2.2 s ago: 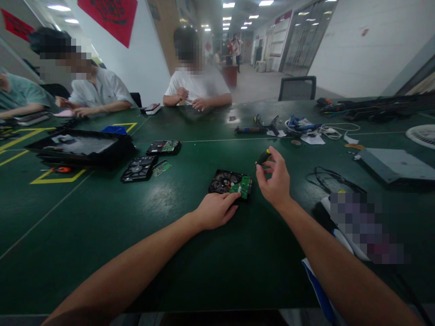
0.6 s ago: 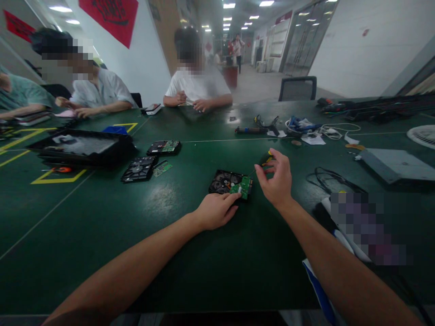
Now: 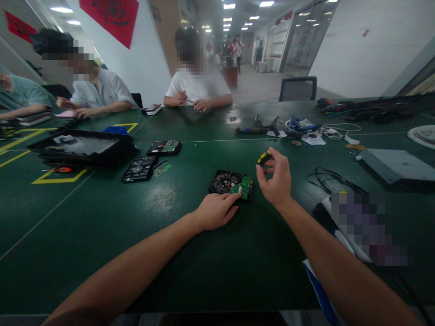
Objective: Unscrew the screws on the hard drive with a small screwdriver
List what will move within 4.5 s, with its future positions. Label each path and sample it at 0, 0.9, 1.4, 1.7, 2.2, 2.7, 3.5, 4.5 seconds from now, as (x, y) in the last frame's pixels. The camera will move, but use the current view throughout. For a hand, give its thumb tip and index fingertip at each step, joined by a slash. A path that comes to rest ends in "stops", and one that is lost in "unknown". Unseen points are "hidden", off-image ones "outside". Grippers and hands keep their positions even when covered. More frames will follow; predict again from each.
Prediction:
left hand: (237, 208)/(240, 195) (236, 207)/(240, 195) (236, 208)/(240, 195) (236, 207)/(240, 194) (236, 207)/(240, 194) (236, 207)/(240, 194) (236, 207)/(240, 195) (319, 237)/(328, 225)
right hand: (260, 167)/(270, 147) (259, 167)/(272, 148) (259, 167)/(272, 149) (261, 167)/(272, 148) (259, 167)/(269, 146) (259, 167)/(269, 147) (257, 166)/(269, 148) (265, 161)/(276, 156)

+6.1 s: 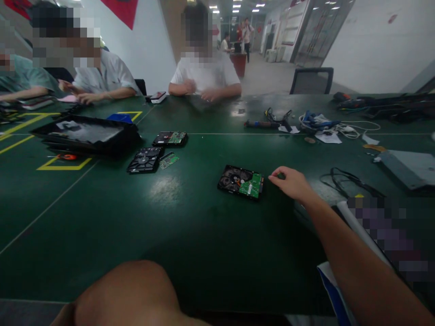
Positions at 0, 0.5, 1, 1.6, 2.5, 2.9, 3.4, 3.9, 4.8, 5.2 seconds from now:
small yellow and black screwdriver: (282, 177) (280, 177) (280, 177) (278, 179) (276, 179) (283, 176) (276, 178) (285, 172) (290, 172) (284, 174)
black hard drive with green circuit board: (241, 182) (241, 182) (241, 182) (242, 183) (243, 191) stops
right hand: (271, 176)/(273, 178) (270, 177)/(271, 179) (270, 178)/(272, 178) (271, 179)/(272, 180) (270, 177)/(270, 177) (272, 175)/(274, 175) (270, 178)/(270, 179) (275, 168)/(280, 166) (290, 153)/(282, 165) (283, 153)/(279, 175)

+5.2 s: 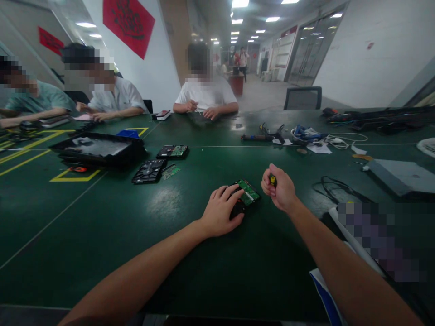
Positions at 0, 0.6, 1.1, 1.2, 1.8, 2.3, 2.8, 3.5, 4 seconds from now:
right hand: (271, 163)/(269, 182) (271, 166)/(272, 173) (269, 177)/(271, 181) (272, 181)/(270, 183) (267, 186)/(267, 188) (265, 186)/(265, 187) (268, 183)/(268, 185) (269, 185)/(266, 183) (271, 177)/(273, 180)

